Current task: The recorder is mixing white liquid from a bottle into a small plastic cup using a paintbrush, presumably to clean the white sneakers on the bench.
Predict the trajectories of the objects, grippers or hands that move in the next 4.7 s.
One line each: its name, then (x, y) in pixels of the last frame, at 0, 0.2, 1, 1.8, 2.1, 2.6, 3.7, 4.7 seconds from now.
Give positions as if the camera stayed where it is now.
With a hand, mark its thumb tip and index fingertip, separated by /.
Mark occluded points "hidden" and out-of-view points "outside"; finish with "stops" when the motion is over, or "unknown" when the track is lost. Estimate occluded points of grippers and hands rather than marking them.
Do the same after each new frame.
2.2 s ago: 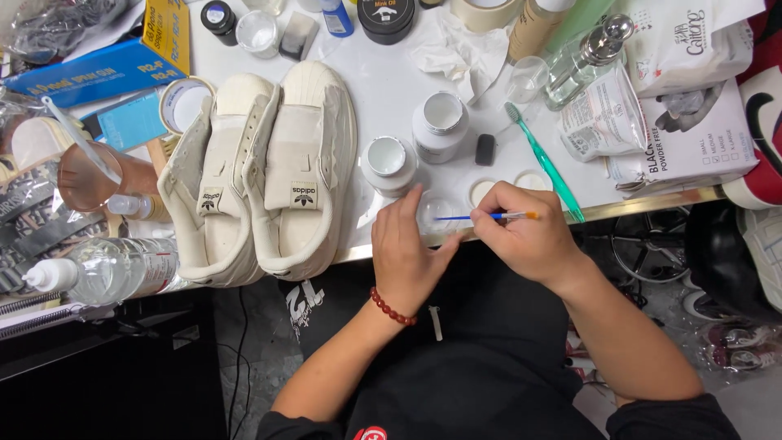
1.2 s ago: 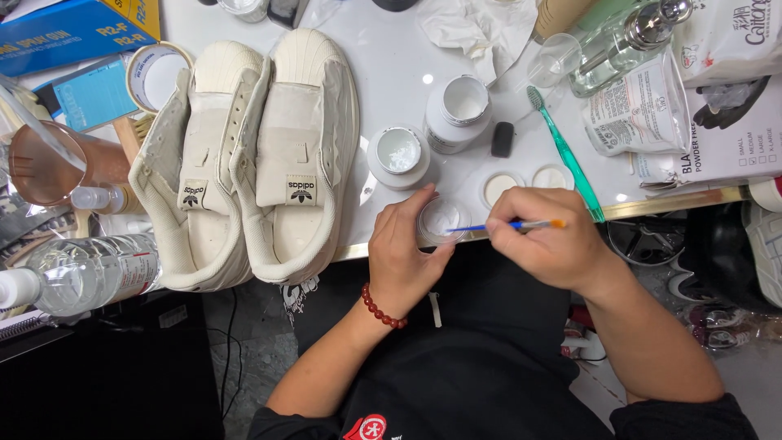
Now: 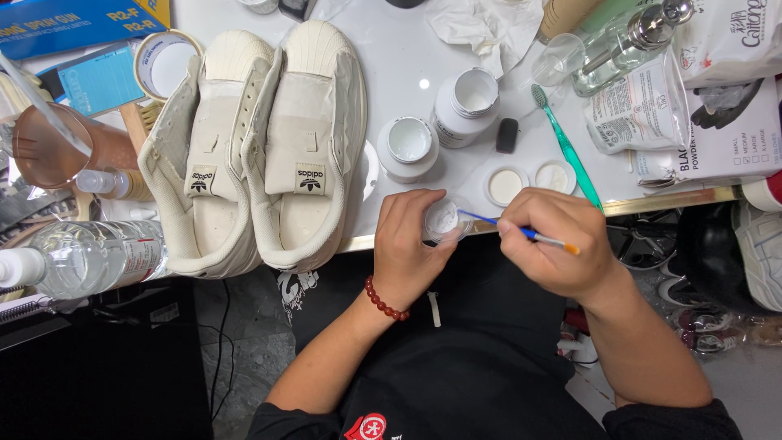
blue paintbrush with orange bristles: (517, 229) (515, 233) (493, 221) (505, 220) (495, 227) (497, 225) (512, 229) (513, 283)
small clear plastic cup of white paste: (445, 220) (446, 219) (447, 217) (446, 216) (447, 215) (449, 215) (449, 217) (443, 240)
left hand: (458, 228)/(441, 191) (457, 229)/(438, 195) (451, 231)/(437, 189) (451, 232)/(438, 189) (453, 231)/(436, 189) (453, 230)/(436, 188) (460, 224)/(440, 189) (461, 246)/(422, 217)
right hand: (504, 223)/(510, 229) (494, 231)/(504, 235) (480, 220)/(488, 223) (494, 214)/(503, 220) (482, 226)/(489, 228) (486, 224)/(494, 225) (498, 224)/(508, 229) (495, 269)/(501, 267)

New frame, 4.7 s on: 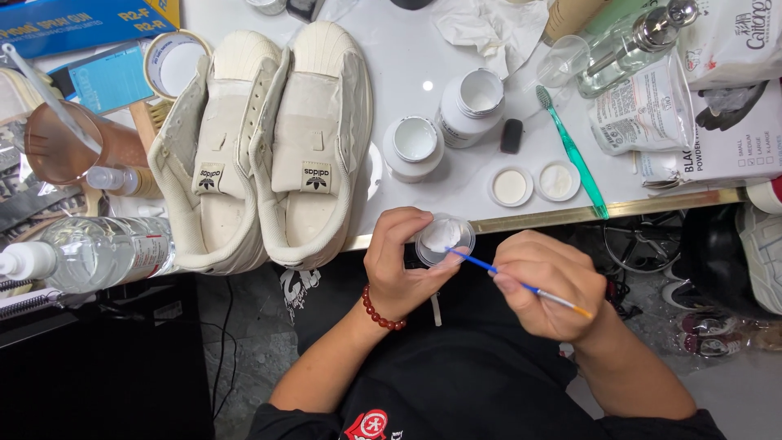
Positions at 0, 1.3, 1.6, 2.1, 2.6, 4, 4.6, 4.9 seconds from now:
blue paintbrush with orange bristles: (514, 281) (491, 257) (501, 251) (491, 244) (491, 238) (483, 270) (481, 259) (482, 254)
left hand: (463, 246)/(425, 216) (452, 245)/(414, 213) (453, 246)/(419, 211) (450, 248)/(421, 210) (450, 249)/(421, 211) (450, 240)/(419, 210) stops
right hand: (496, 268)/(503, 266) (477, 254)/(479, 253) (489, 241)/(490, 243) (475, 236)/(477, 239) (479, 229)/(480, 234) (466, 259)/(471, 260) (470, 246)/(473, 247) (465, 249)/(472, 249)

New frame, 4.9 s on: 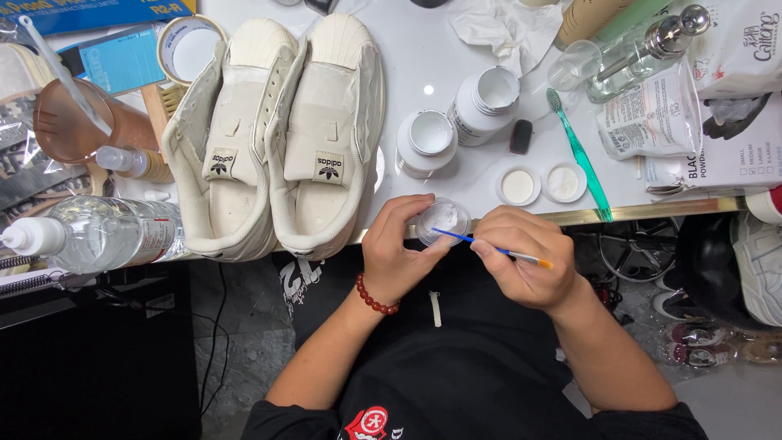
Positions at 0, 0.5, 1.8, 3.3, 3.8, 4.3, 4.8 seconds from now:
blue paintbrush with orange bristles: (490, 246) (496, 236) (508, 249) (504, 230) (506, 223) (510, 223) (504, 231)
right hand: (474, 240)/(480, 240) (481, 226)/(485, 227) (494, 234)/(497, 238) (493, 219)/(494, 226) (495, 212)/(497, 219) (505, 209)/(503, 217) (491, 220)/(492, 225)

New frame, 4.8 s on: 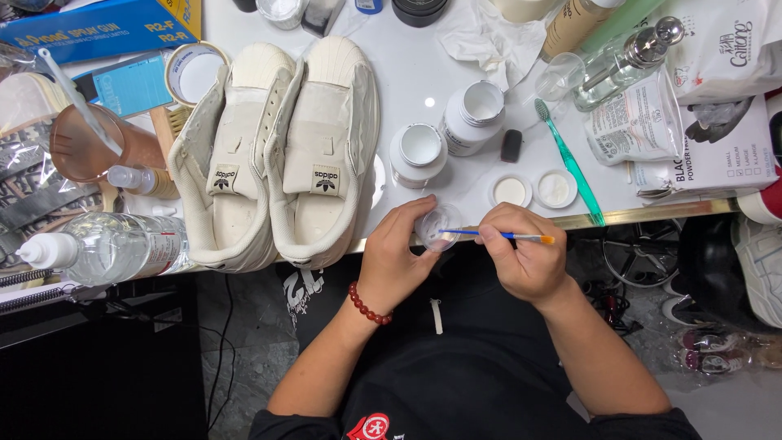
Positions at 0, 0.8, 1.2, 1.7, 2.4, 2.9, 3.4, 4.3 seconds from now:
blue paintbrush with orange bristles: (496, 235) (494, 236) (494, 238) (508, 213) (506, 229) (497, 232) (490, 240) (485, 248)
right hand: (483, 224)/(485, 229) (480, 226)/(482, 233) (481, 228)/(483, 233) (500, 203)/(497, 207) (496, 219)/(496, 222) (487, 224)/(489, 226) (479, 230)/(478, 233) (475, 238)/(474, 240)

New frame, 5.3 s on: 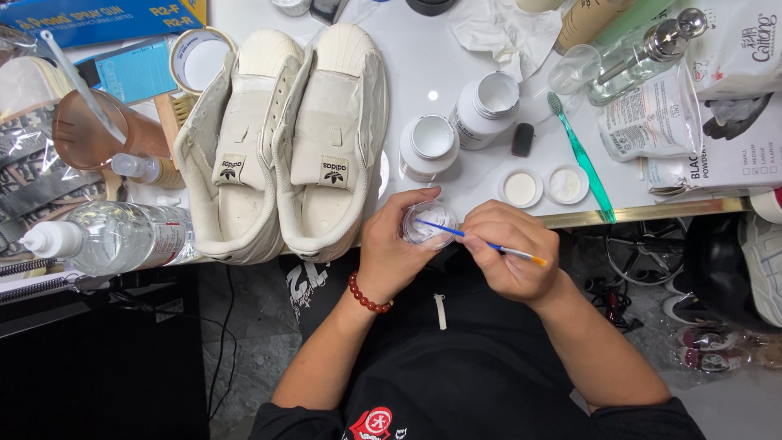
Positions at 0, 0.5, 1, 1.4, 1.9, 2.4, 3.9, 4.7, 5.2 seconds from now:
blue paintbrush with orange bristles: (481, 241) (484, 246) (483, 252) (471, 289) (487, 272) (507, 247) (521, 322) (503, 332) (496, 334)
small clear plastic cup of white paste: (429, 225) (428, 225) (427, 228) (430, 227) (431, 227) (431, 230) (433, 293) (430, 297) (435, 303)
left hand: (452, 237)/(431, 195) (446, 236)/(429, 200) (446, 236)/(429, 202) (447, 231)/(430, 199) (444, 230)/(429, 201) (454, 233)/(426, 206) (464, 288)/(437, 263) (464, 294)/(434, 266) (468, 304)/(442, 271)
right hand: (467, 233)/(467, 233) (468, 236)/(472, 237) (465, 243)/(473, 243) (454, 280)/(462, 276) (470, 261)/(479, 258) (497, 234)/(495, 238) (499, 306)/(506, 304) (479, 321)/(486, 318) (469, 330)/(478, 325)

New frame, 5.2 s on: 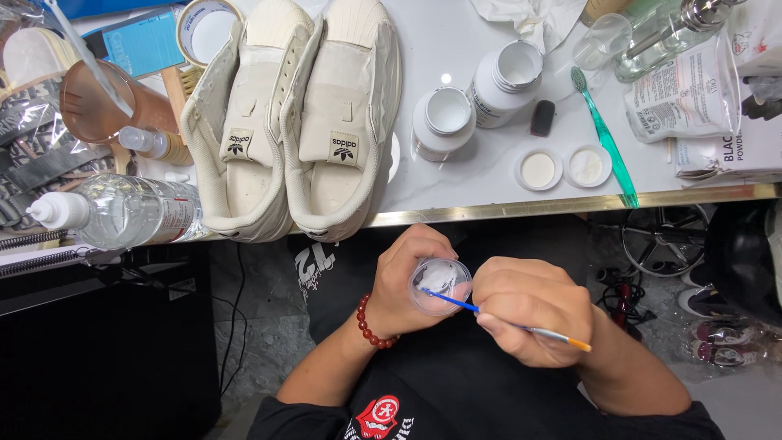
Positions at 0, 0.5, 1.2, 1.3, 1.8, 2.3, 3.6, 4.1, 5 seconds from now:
blue paintbrush with orange bristles: (503, 318) (498, 300) (516, 283) (517, 294) (524, 289) (527, 286) (529, 307) (519, 298) (533, 300)
small clear plastic cup of white paste: (441, 286) (439, 276) (439, 268) (437, 268) (436, 267) (434, 271) (430, 274) (430, 267) (437, 277)
left hand: (475, 289)/(449, 253) (465, 295)/(453, 249) (457, 285)/(445, 240) (454, 286)/(443, 241) (456, 283)/(439, 241) (462, 275)/(444, 245) (464, 278)/(435, 238) (464, 280)/(440, 239) (463, 285)/(450, 248)
right hand: (475, 313)/(484, 308) (477, 299)/(482, 297) (494, 270)/(498, 269) (494, 283)/(498, 285) (501, 283)/(504, 282) (509, 282)/(510, 283) (505, 298)/(513, 288) (493, 290)/(504, 278) (504, 288)/(514, 285)

